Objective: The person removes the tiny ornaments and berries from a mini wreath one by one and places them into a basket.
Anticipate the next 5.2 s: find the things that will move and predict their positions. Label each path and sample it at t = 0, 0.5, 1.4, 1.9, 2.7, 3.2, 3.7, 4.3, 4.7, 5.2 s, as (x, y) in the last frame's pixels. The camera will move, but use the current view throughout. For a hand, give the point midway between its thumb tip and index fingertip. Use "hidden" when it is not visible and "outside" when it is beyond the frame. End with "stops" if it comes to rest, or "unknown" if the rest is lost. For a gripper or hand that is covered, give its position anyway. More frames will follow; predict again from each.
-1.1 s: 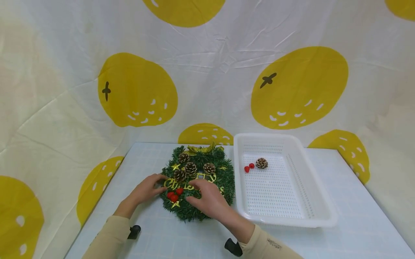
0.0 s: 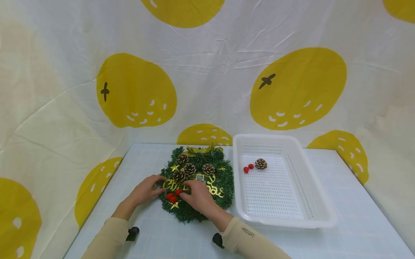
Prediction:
small red berry: (178, 192) (178, 192) (178, 192) (178, 192) (182, 181) (188, 168) (197, 158) (215, 144) (228, 142) (241, 148)
right hand: (179, 191) (179, 191) (176, 192) (176, 193) (179, 182) (184, 170) (194, 159) (213, 144) (227, 142) (240, 148)

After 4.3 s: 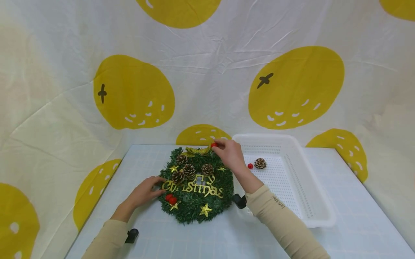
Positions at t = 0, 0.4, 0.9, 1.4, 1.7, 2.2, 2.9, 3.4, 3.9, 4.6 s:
small red berry: (213, 145) (227, 143) (240, 148) (244, 156) (243, 159) (242, 163) (244, 173) stops
right hand: (211, 144) (226, 142) (239, 148) (244, 156) (243, 158) (242, 162) (241, 159) (231, 155) (211, 164) (193, 179)

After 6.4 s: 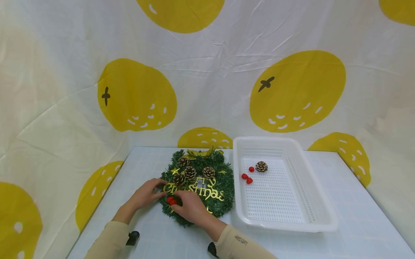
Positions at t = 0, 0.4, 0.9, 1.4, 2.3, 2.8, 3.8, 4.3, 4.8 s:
small red berry: (173, 202) (173, 203) (173, 203) (173, 202) (187, 172) (202, 156) (234, 146) (243, 151) (243, 156)
right hand: (170, 203) (169, 204) (169, 208) (170, 204) (185, 173) (200, 156) (234, 145) (244, 149) (243, 156)

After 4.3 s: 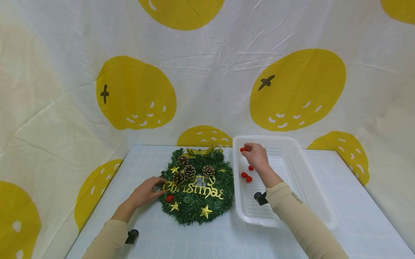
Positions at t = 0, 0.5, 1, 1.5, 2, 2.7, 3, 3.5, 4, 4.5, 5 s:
small red berry: (243, 150) (243, 154) (242, 159) (243, 168) stops
right hand: (244, 148) (243, 154) (242, 159) (242, 161) (242, 157) (222, 152) (207, 160) (186, 177) (168, 195) (165, 200) (164, 201)

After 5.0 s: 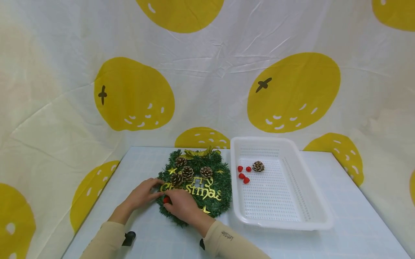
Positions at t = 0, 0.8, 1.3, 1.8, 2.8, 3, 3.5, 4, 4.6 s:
small red berry: (166, 199) (165, 199) (168, 194) (171, 189) (197, 154) (204, 151) (220, 142) (237, 144) (241, 154)
right hand: (162, 202) (163, 200) (166, 203) (167, 190) (194, 155) (201, 152) (219, 142) (236, 144) (241, 155)

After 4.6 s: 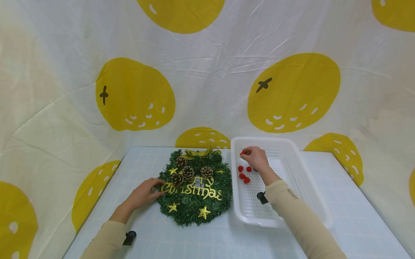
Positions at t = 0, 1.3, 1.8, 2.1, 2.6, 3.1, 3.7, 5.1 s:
small red berry: (242, 154) (245, 171) stops
right hand: (242, 155) (239, 152) (223, 151) (209, 155) (193, 166) (194, 171) (203, 170) (202, 170)

